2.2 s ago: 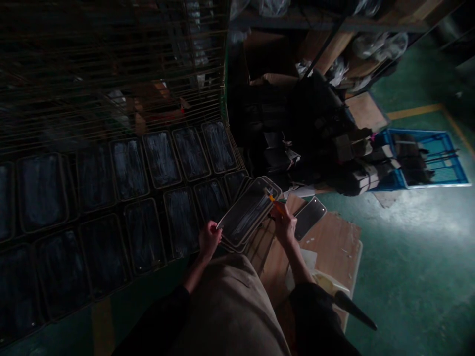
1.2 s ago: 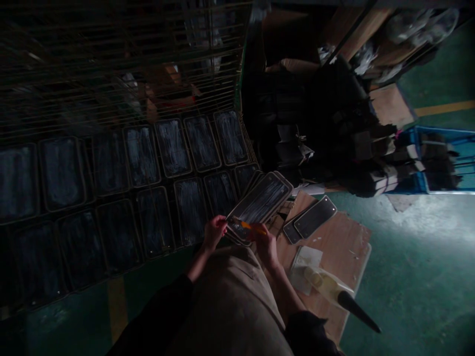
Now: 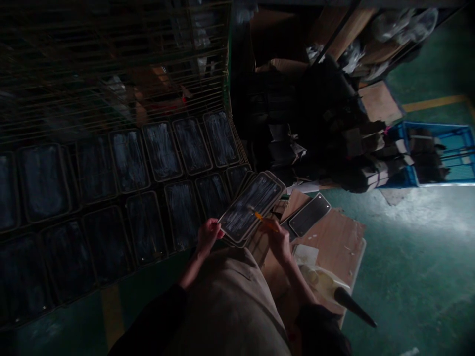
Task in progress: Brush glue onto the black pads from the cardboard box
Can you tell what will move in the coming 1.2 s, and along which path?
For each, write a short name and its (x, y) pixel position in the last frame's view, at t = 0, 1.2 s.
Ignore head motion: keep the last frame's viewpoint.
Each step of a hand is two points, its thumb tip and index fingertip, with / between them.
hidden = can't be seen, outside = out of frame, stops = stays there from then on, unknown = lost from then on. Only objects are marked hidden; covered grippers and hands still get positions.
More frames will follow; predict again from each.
glue brush with orange handle: (260, 217) (261, 226)

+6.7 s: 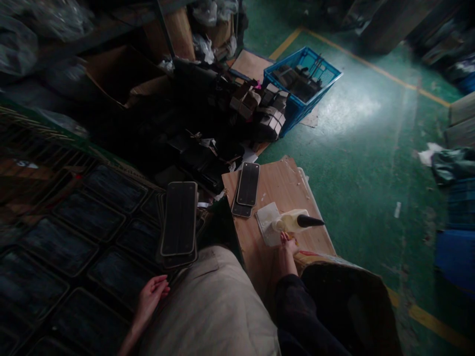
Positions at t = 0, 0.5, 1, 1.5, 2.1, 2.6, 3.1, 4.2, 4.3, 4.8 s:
glue brush with orange handle: hidden hidden (257, 214) (182, 191) (176, 252) (175, 194) (161, 208) (171, 196) (170, 209) (179, 250)
left hand: (169, 281)/(165, 278) (169, 272)/(166, 271) (165, 255)/(162, 257) (166, 248)/(165, 254) (166, 249)/(164, 254) (165, 249)/(163, 254) (164, 249)/(161, 255) stops

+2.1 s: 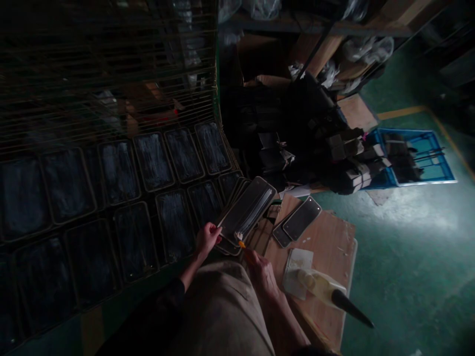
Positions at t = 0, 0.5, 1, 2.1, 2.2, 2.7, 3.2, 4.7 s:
glue brush with orange handle: (243, 246) (271, 196) (255, 199) (265, 194) (256, 204) (243, 245) (274, 200) (241, 238)
right hand: (251, 257)/(244, 251) (272, 205)/(270, 199) (258, 209)/(255, 203) (267, 206)/(264, 199) (258, 216)/(254, 210) (253, 254)/(247, 248) (274, 210)/(270, 202) (245, 252)/(240, 247)

